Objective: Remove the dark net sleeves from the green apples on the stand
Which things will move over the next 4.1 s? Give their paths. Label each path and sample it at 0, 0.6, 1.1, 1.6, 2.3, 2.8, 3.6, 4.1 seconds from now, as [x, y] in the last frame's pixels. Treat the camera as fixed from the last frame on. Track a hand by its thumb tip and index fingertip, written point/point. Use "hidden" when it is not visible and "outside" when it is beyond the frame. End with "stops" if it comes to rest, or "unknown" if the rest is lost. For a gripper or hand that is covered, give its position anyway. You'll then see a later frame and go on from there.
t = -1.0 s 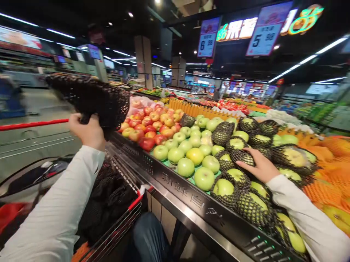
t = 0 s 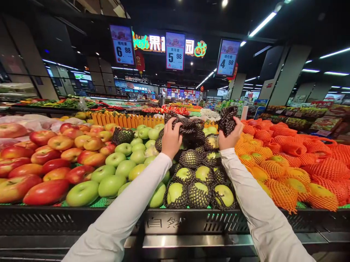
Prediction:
bunch of dark net sleeves: [189, 131] [196, 128] [194, 138] [190, 136] [184, 134] stops
dark net sleeve: [227, 122] [212, 119] [241, 90] [171, 115] [156, 141] [163, 142] [152, 146] [154, 148]
left hand: [180, 136]/[184, 128] [185, 142]/[189, 131] [184, 145]/[188, 131] [187, 144]/[186, 140] [151, 144]/[152, 138] [114, 132]/[109, 127] [152, 147]/[153, 146] [152, 149]/[153, 137]
right hand: [222, 130]/[232, 117] [208, 124]/[213, 117] [225, 104]/[249, 92] [176, 121]/[181, 121] [161, 150]/[157, 141] [171, 142]/[168, 136] [164, 149]/[159, 137] [157, 158]/[156, 150]

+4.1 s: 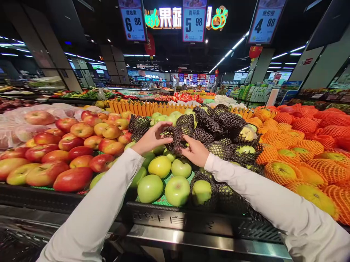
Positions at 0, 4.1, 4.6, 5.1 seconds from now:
dark net sleeve: [175, 138] [194, 148] [168, 127] [175, 149]
green apple: [182, 168] [179, 141] [167, 127] [169, 132]
left hand: [174, 140]/[172, 126] [186, 151]/[184, 133] [157, 121]/[162, 126] unknown
right hand: [178, 150]/[176, 140] [177, 154]/[178, 148] [200, 132]/[192, 124] [186, 134]/[189, 135]

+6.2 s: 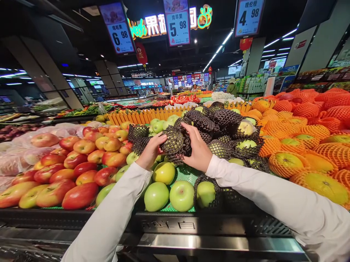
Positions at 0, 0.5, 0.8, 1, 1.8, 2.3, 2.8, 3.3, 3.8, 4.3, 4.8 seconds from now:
dark net sleeve: [174, 142] [181, 144] [183, 146] [176, 146] [169, 136] [177, 151] [191, 131] [188, 132] [185, 172] [185, 176] [186, 180]
green apple: [173, 141] [181, 141] [182, 143] [178, 146] [168, 137] [176, 151] [192, 131] [189, 133] [185, 172] [185, 176] [186, 178]
green apple: [182, 196] [182, 196] [182, 196] [182, 196] [182, 196] [182, 196] [182, 196] [167, 161] [138, 128] [146, 130] [165, 138]
left hand: [169, 137]/[173, 134] [178, 148]/[173, 137] [177, 144]/[168, 141] [172, 135]/[164, 136] [172, 145]/[166, 126] [168, 144]/[179, 144] [171, 215]/[185, 185] [157, 162]/[175, 147] [120, 126]/[144, 119] [132, 124]/[144, 124] [170, 140]/[162, 133]
right hand: [179, 154]/[179, 125] [180, 155]/[186, 130] [177, 156]/[185, 131] [174, 160]/[181, 133] [180, 142]/[186, 123] [174, 164]/[171, 138] [182, 140]/[202, 115] [181, 141]/[198, 118] [191, 187]/[178, 166] [186, 193]/[182, 171] [174, 158]/[178, 143]

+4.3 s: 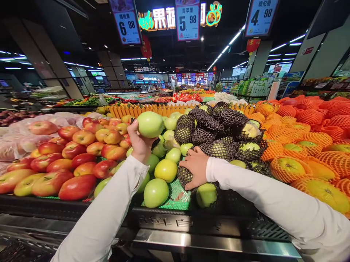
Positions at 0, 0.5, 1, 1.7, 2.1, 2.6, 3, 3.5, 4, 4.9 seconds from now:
dark net sleeve: [142, 140] [142, 140] [139, 140] [157, 127] [163, 131] [170, 142] [178, 146] [185, 151] [184, 147] [185, 146]
green apple: [150, 124] [169, 135] [182, 148] [180, 151] [181, 154] [184, 154] [186, 154] [186, 154] [184, 152] [183, 151]
left hand: [136, 117]/[148, 118] [174, 137]/[165, 130] [159, 127]/[165, 128] [157, 125]/[158, 126] [161, 132]/[155, 125] [168, 134]/[162, 133] [163, 132]/[168, 136] [177, 147]/[178, 146] [177, 143]/[174, 144] [174, 141]/[172, 136]
right hand: [186, 192]/[183, 169] [176, 155]/[181, 141] [178, 161]/[183, 140] [177, 164]/[182, 142] [179, 168]/[181, 145] [181, 142]/[184, 140] [191, 137]/[183, 131] [189, 140]/[188, 137] [196, 139]/[194, 134] [200, 148]/[198, 151]

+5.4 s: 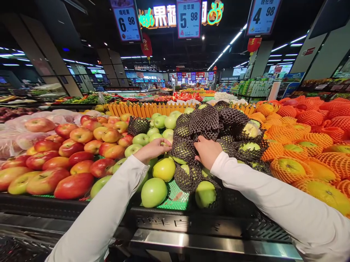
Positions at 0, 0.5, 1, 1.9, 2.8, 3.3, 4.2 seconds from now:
dark net sleeve: [184, 149] [177, 153] [181, 154] [184, 143] [187, 137] [176, 149] [177, 143]
green apple: [183, 152] [178, 154] [181, 154] [184, 143] [187, 137] [176, 149] [178, 144]
left hand: [173, 148]/[170, 146] [170, 155]/[168, 150] [172, 150]/[169, 149] [170, 141]/[173, 131] [173, 143]/[172, 139] [178, 142]/[178, 135] [173, 135]/[167, 132]
right hand: [198, 156]/[196, 148] [184, 159]/[180, 158] [188, 147]/[189, 147] [176, 154]/[188, 132] [178, 151]/[196, 123] [174, 163]/[177, 135] [177, 156]/[182, 130]

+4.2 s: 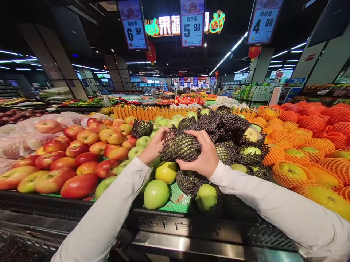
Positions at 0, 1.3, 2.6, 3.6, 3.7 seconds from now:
dark net sleeve: [180, 146] [184, 139] [186, 142] [182, 139] [183, 140]
green apple: [181, 147] [187, 141] [187, 142] [181, 140] [181, 142]
left hand: [176, 138]/[170, 135] [165, 132]/[164, 133] [180, 157]/[190, 128] [179, 153]/[174, 131] [180, 156]/[176, 136]
right hand: [180, 159]/[185, 133] [181, 153]/[198, 129] [185, 150]/[192, 128] [184, 146]/[189, 122] [186, 144]/[189, 123]

